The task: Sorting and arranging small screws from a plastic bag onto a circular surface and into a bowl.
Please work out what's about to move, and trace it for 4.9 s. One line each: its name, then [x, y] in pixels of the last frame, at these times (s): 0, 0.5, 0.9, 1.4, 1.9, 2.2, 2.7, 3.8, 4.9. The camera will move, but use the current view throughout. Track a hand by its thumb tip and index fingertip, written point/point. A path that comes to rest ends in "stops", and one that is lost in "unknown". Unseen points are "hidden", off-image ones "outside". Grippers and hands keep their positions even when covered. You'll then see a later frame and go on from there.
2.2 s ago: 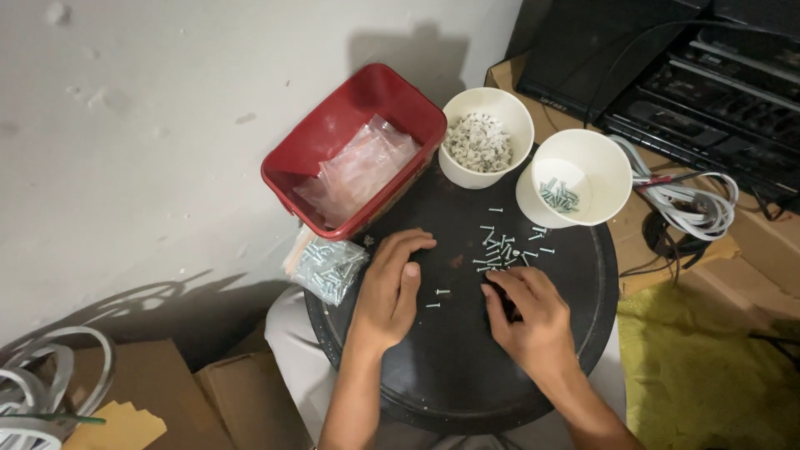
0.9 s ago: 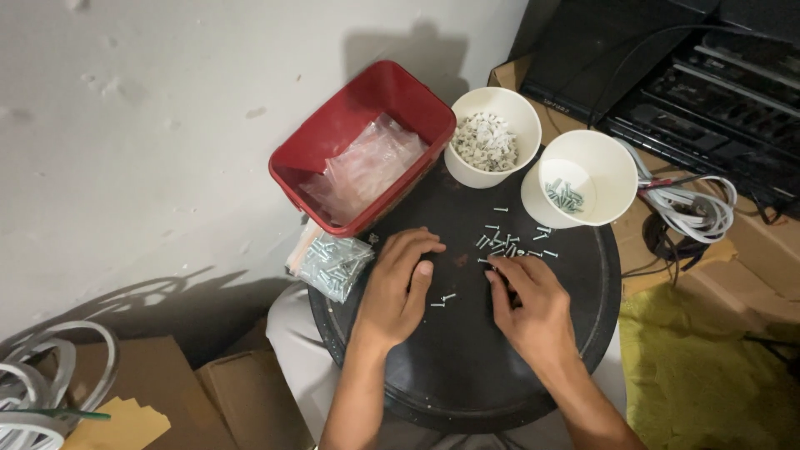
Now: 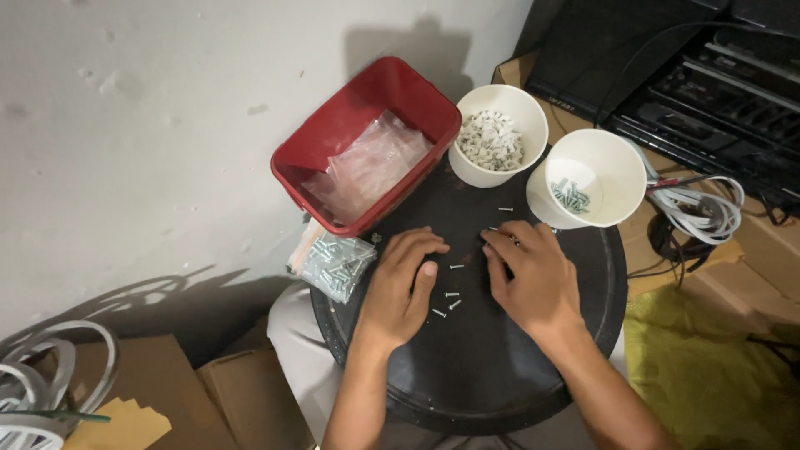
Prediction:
pile of small silver screws: [514, 241] [513, 244] [512, 246] [511, 249] [510, 249] [511, 249] [507, 254] [503, 256] [479, 270]
right hand: [491, 248]/[486, 239] [468, 252]/[459, 250] [474, 252]/[467, 251] [479, 287]/[470, 281] [509, 273]/[508, 263] [506, 269]/[503, 261] [491, 286]/[486, 270] [486, 286]/[478, 283] [516, 265]/[517, 250]

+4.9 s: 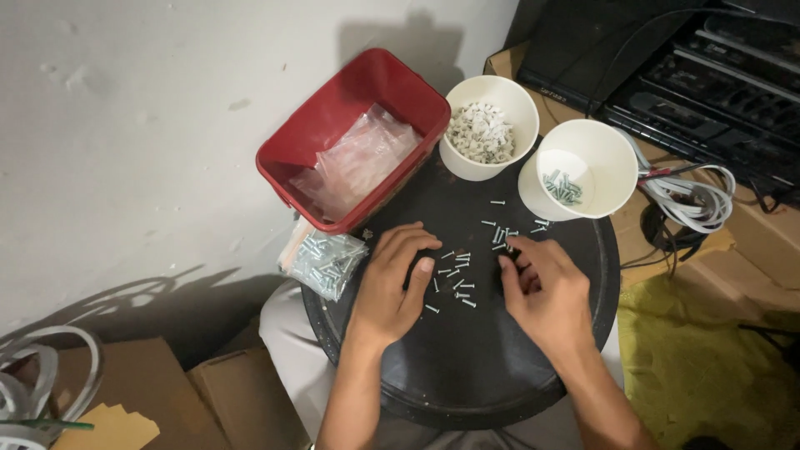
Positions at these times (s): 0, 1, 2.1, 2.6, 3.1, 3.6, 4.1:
right hand: [508, 259]/[509, 244] [490, 248]/[481, 235] [511, 258]/[515, 241] [508, 253]/[508, 239] [495, 261]/[495, 244] [514, 258]/[513, 246] [494, 258]/[489, 244]

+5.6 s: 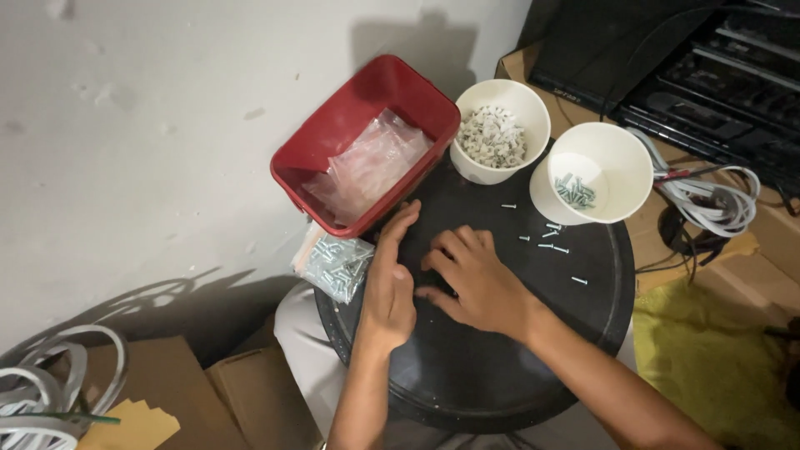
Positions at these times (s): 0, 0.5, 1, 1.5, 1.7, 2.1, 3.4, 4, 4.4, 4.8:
small clear zip bag: hidden hidden hidden [370, 167] [375, 165] [377, 166] [480, 218] [494, 219] [500, 216] [496, 225]
pile of small silver screws: hidden [433, 253] [452, 256] [454, 249] stops
left hand: [399, 268]/[417, 211] [409, 270]/[403, 205] [427, 284]/[419, 217] [344, 180]/[362, 161] [339, 164]/[352, 159] [347, 157]/[355, 158] [486, 246]/[485, 214] [478, 239]/[487, 239] [481, 240]/[492, 247] [480, 244]/[487, 265]
right hand: [420, 292]/[429, 270] [411, 258]/[421, 240] [426, 241]/[434, 249] [390, 149]/[377, 137] [405, 161]/[383, 149] [401, 141]/[382, 140] [473, 241]/[473, 246] [504, 235]/[481, 245] [486, 243]/[494, 238] [480, 252]/[490, 257]

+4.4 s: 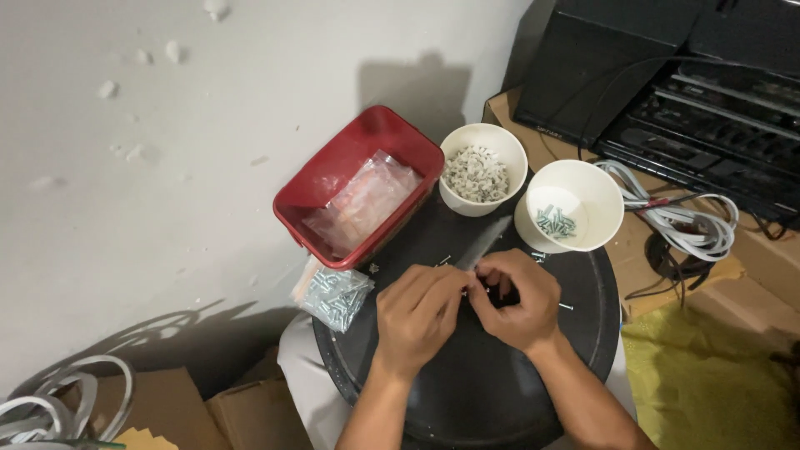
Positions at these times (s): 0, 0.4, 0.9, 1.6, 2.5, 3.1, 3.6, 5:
small clear zip bag: [481, 246] [478, 254] [476, 260] [472, 298] [470, 299] [418, 276] [440, 268] [456, 286]
left hand: [463, 268]/[473, 275] [462, 273]/[468, 291] [482, 286]/[485, 305] [498, 326]/[485, 262] [496, 327]/[483, 265] [407, 311]/[423, 242] [456, 294]/[436, 231] [485, 310]/[471, 253]
right hand: [472, 272]/[478, 266] [465, 280]/[474, 284] [486, 280]/[495, 283] [497, 279]/[490, 280] [492, 271]/[497, 266] [477, 293]/[471, 284] [478, 282]/[476, 287] [492, 277]/[484, 280]

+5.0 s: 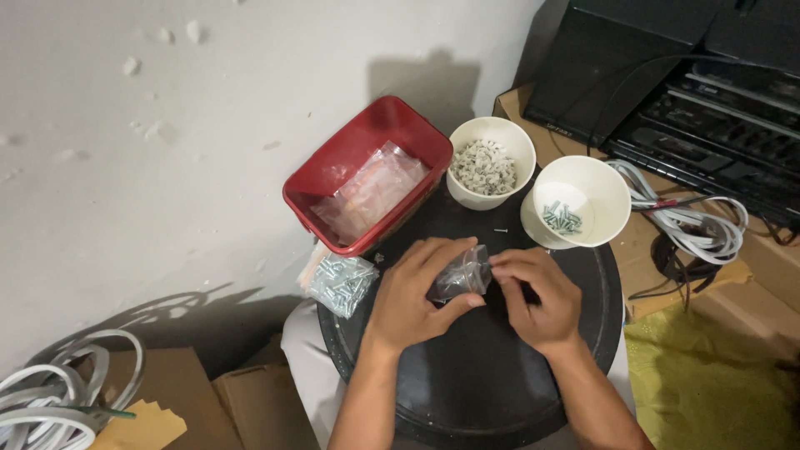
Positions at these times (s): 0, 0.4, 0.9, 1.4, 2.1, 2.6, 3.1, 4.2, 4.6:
small clear zip bag: [460, 275] [445, 258] [450, 265] [454, 267] [449, 264] [445, 262] [441, 260] stops
left hand: [488, 299]/[476, 243] [443, 278]/[456, 229] [468, 285]/[463, 236] [475, 286]/[468, 236] [468, 281]/[461, 232] [457, 279]/[455, 229] [449, 272]/[450, 227] [443, 269]/[448, 223] [444, 266]/[447, 221]
right hand: [496, 268]/[488, 271] [466, 278]/[458, 275] [471, 276]/[474, 275] [504, 266]/[487, 273] [471, 275]/[471, 273] [469, 281]/[465, 280] [456, 287]/[455, 282] [440, 286]/[438, 284] [457, 277]/[459, 273]

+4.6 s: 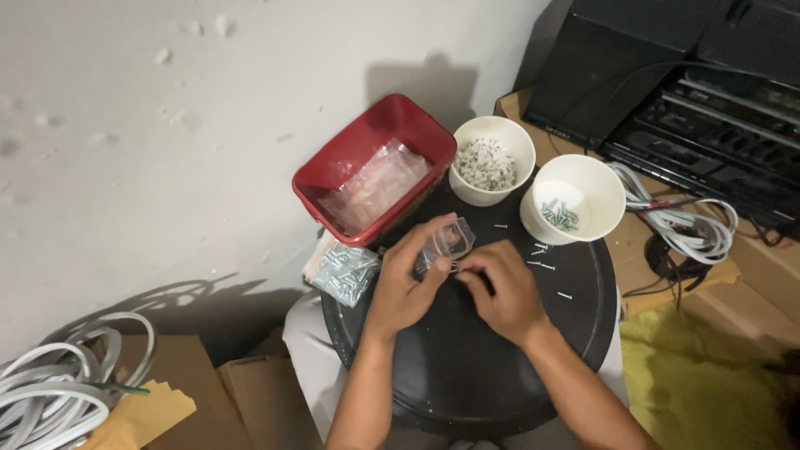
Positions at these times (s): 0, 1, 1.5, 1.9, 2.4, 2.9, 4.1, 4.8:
small clear zip bag: [445, 245] [439, 242] [445, 245] [457, 260] [444, 246] stops
left hand: [450, 255]/[453, 213] [437, 254]/[446, 214] [450, 257]/[455, 219] [478, 280]/[471, 232] [454, 260]/[453, 218] [467, 264]/[459, 220] [450, 254]/[452, 215] [459, 258]/[456, 219]
right hand: [460, 269]/[462, 266] [452, 277]/[454, 276] [454, 277]/[461, 277] [494, 256]/[487, 257] [459, 272]/[457, 270] [484, 260]/[482, 261] [456, 271]/[461, 269] [474, 260]/[474, 260]

